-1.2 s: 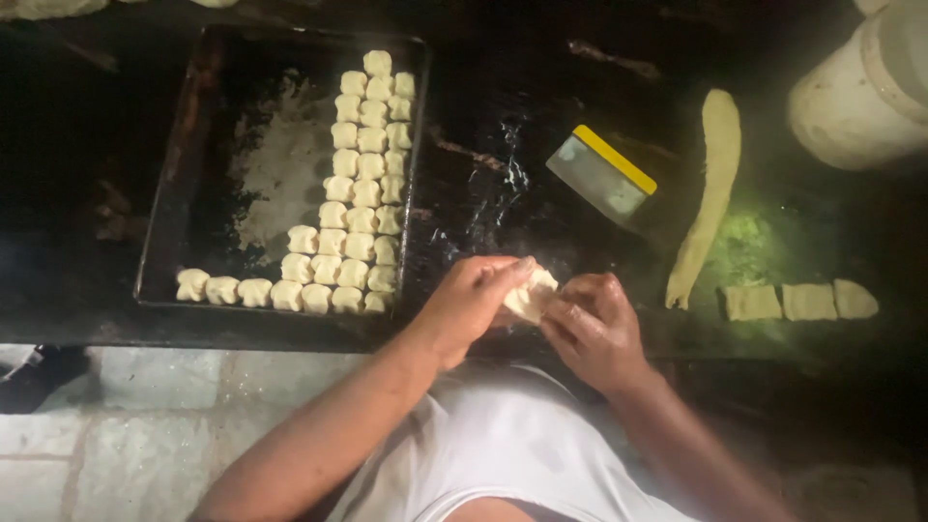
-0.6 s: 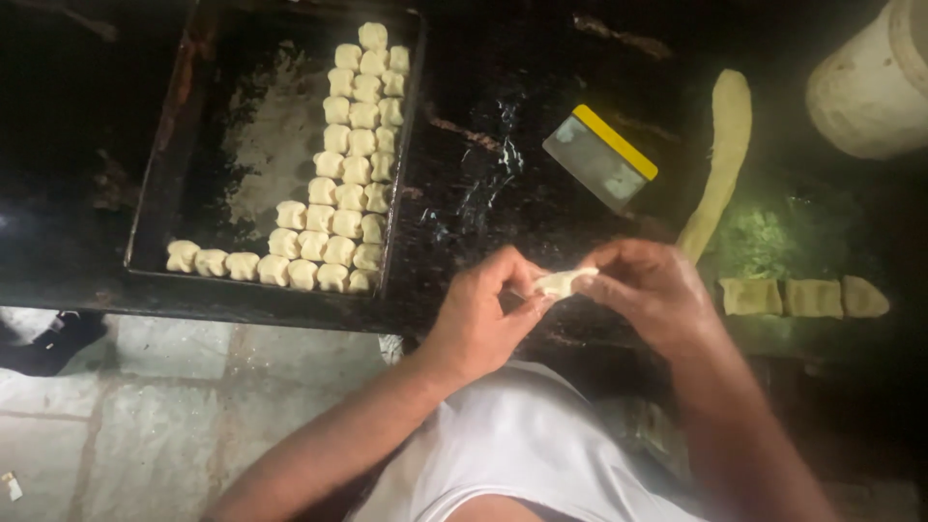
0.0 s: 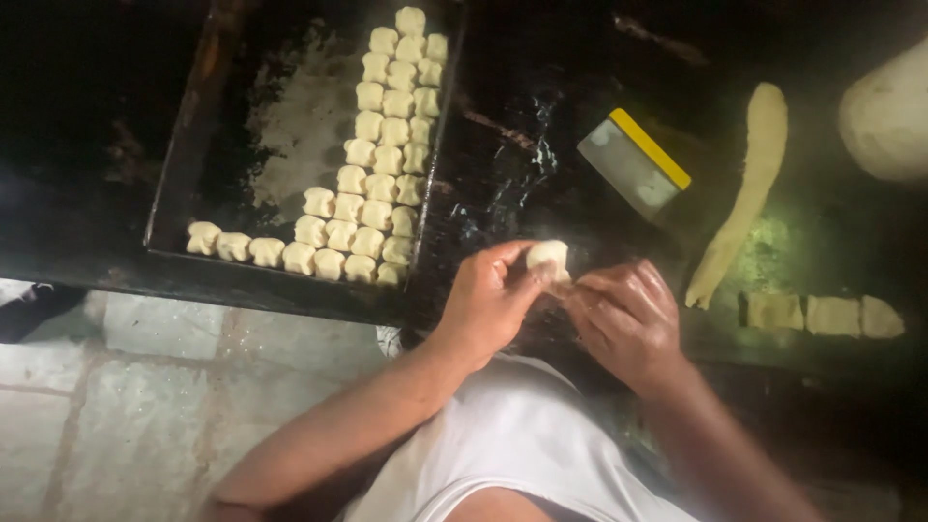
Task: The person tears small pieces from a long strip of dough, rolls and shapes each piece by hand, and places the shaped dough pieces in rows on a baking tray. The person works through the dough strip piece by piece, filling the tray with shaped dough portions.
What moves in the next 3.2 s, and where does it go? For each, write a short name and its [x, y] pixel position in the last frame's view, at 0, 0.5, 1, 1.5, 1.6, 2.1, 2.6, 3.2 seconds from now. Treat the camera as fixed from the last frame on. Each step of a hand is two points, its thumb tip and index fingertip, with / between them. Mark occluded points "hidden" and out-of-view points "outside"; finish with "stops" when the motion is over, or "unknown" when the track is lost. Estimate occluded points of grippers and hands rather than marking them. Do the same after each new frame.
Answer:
small pale dough piece: [547, 260] [496, 265] [458, 246] [384, 201] [370, 192] [299, 150] [317, 162] [361, 164]
flat rectangular dough piece: [773, 312] [773, 312] [773, 312] [773, 312] [773, 312] [773, 312] [761, 313] [746, 313]
left hand: [553, 271]/[560, 259] [459, 245]/[461, 206] [244, 205]/[248, 182] [258, 180]/[250, 154] [280, 175]/[276, 149] [319, 160]/[327, 150] [313, 165]/[326, 148] [599, 278]/[612, 239]
right hand: [573, 297]/[577, 290] [527, 259]/[527, 249] [497, 266]/[498, 238] [336, 198]/[313, 152] [352, 198]/[322, 149] [543, 247]/[539, 232] [704, 291]/[708, 277] [768, 323]/[776, 316]

